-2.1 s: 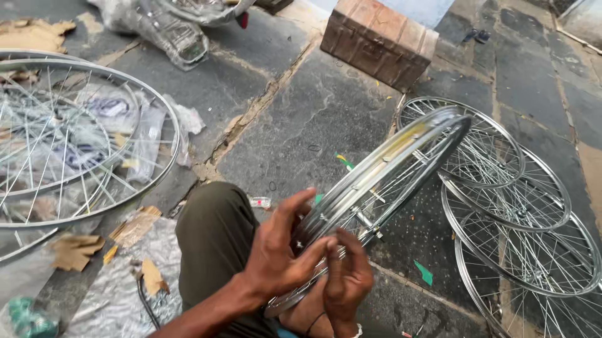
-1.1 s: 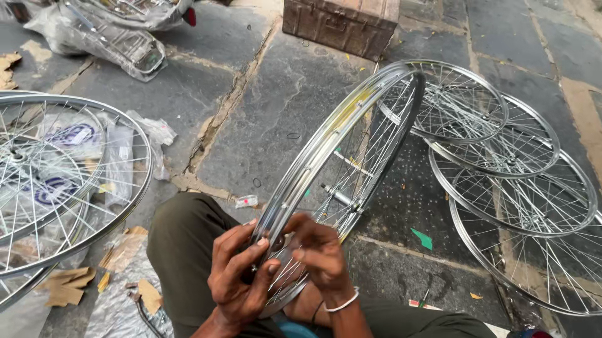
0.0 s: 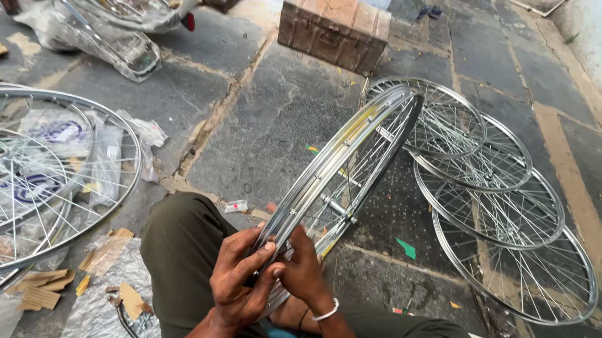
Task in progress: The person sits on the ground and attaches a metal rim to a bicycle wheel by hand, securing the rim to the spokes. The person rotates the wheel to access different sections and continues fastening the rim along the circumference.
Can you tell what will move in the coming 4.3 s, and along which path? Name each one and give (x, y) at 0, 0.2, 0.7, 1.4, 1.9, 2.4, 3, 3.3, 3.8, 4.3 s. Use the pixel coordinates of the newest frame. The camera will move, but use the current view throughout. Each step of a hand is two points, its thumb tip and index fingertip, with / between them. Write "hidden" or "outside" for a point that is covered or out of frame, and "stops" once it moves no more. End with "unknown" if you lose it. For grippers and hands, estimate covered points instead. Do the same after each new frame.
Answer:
left hand: (282, 269)/(271, 247) (280, 266)/(259, 231) (285, 261)/(267, 229) (285, 262)/(270, 236) (296, 239)/(271, 201) (279, 261)/(269, 245) (289, 268)/(278, 249) (289, 265)/(276, 242) (288, 263)/(270, 248) (290, 265)/(279, 241)
right hand: (277, 253)/(281, 220) (278, 254)/(286, 238) (285, 261)/(283, 229) (279, 256)/(289, 233) (286, 252)/(290, 239) (292, 262)/(290, 237) (285, 258)/(296, 243) (281, 257)/(294, 243) (295, 267)/(293, 234) (304, 251)/(300, 243)

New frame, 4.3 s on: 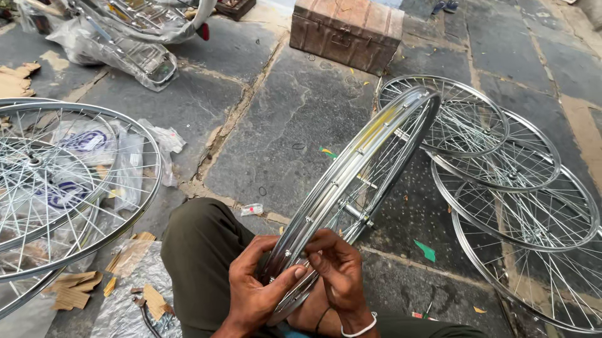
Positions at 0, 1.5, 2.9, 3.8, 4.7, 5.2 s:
left hand: (301, 269)/(290, 244) (307, 270)/(303, 245) (295, 256)/(283, 241) (296, 261)/(276, 233) (303, 263)/(287, 237) (305, 261)/(283, 238)
right hand: (315, 254)/(312, 246) (302, 264)/(313, 250) (304, 250)/(294, 234) (290, 244)/(298, 222) (293, 249)/(300, 237) (300, 263)/(303, 223)

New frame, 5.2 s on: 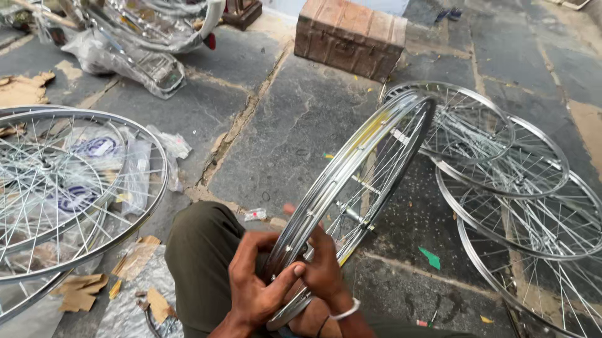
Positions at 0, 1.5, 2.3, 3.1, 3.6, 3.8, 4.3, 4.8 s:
left hand: (301, 263)/(280, 239) (291, 238)/(285, 219) (282, 240)/(272, 266) (282, 240)/(260, 265) (282, 241)/(278, 243) (295, 268)/(277, 230) (299, 275)/(286, 246) (306, 251)/(280, 207)
right hand: (298, 265)/(301, 225) (290, 254)/(297, 240) (294, 253)/(296, 239) (289, 259)/(303, 247) (300, 269)/(301, 232) (293, 258)/(303, 221) (297, 258)/(308, 248) (304, 255)/(307, 248)

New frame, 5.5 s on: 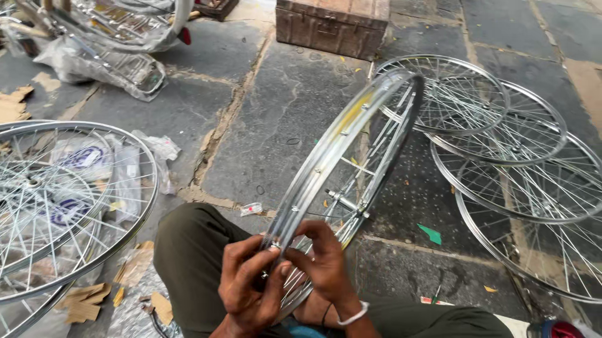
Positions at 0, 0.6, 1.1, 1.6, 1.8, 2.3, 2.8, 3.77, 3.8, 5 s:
chrome spoked bicycle wheel: (344, 195) (341, 199) (334, 199) (335, 198) (335, 203) (336, 198) (334, 200) (339, 199) (338, 201) (335, 204)
left hand: (285, 262)/(273, 248) (283, 260)/(272, 244) (285, 258)/(259, 224) (288, 262)/(268, 233) (287, 262)/(271, 234) (290, 262)/(270, 233) (289, 260)/(269, 234) (284, 273)/(260, 235) (283, 272)/(262, 235) (292, 271)/(275, 252)
right hand: (285, 252)/(292, 229) (281, 254)/(289, 242) (286, 266)/(279, 231) (289, 246)/(299, 215) (291, 257)/(293, 250) (283, 254)/(287, 223) (284, 267)/(280, 240) (295, 276)/(286, 237) (296, 279)/(280, 242) (294, 272)/(294, 262)

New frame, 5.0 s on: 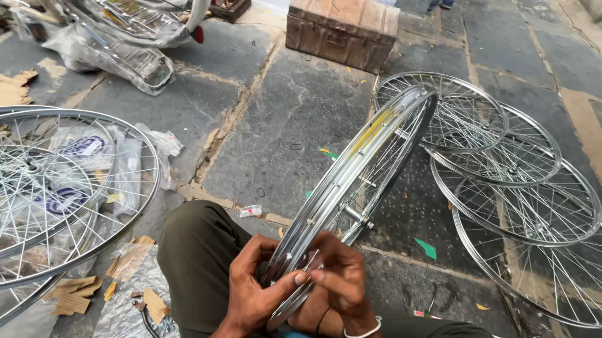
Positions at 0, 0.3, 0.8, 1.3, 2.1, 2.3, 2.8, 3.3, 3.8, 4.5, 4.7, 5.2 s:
chrome spoked bicycle wheel: (351, 207) (352, 206) (350, 208) (353, 204) (350, 202) (359, 205) (356, 204) (365, 202) (357, 202) (357, 202) (354, 206) (359, 202)
small metal spoke key: hidden hidden hidden hidden hidden hidden hidden hidden (297, 246) (308, 242) (310, 241) hidden
left hand: (304, 271)/(286, 250) (304, 270)/(287, 248) (304, 278)/(297, 252) (302, 261)/(289, 240) (307, 265)/(304, 243) (310, 254)/(298, 244) (313, 247)/(295, 217) (305, 260)/(291, 243) (295, 259)/(275, 231) (306, 264)/(287, 233) (304, 266)/(286, 239) (305, 271)/(295, 235)
right hand: (307, 272)/(306, 262) (300, 271)/(302, 241) (304, 263)/(309, 251) (297, 258)/(312, 242) (299, 261)/(308, 248) (304, 256)/(320, 248) (294, 263)/(304, 250) (304, 251)/(301, 232) (302, 264)/(292, 237) (295, 249)/(302, 221) (305, 253)/(307, 245) (299, 253)/(314, 229)

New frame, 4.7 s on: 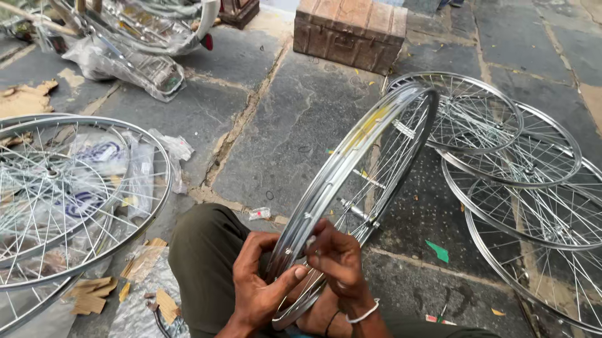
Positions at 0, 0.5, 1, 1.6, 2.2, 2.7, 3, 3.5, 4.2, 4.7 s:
small metal spoke key: (311, 240) hidden hidden hidden hidden hidden hidden (329, 235) (295, 235) (305, 246)
left hand: (303, 265)/(286, 239) (304, 270)/(295, 235) (313, 269)/(308, 240) (316, 273)/(313, 245) (308, 265)/(297, 238) (305, 266)/(283, 225) (305, 262)/(293, 244) (299, 196)/(291, 225) (273, 230)/(272, 251) (281, 236)/(279, 236)
right hand: (305, 253)/(308, 245) (300, 253)/(315, 229) (298, 257)/(312, 245) (303, 257)/(312, 245) (298, 259)/(317, 242) (300, 250)/(307, 229) (302, 257)/(299, 235) (321, 243)/(332, 232) (296, 257)/(289, 234) (295, 254)/(301, 234)

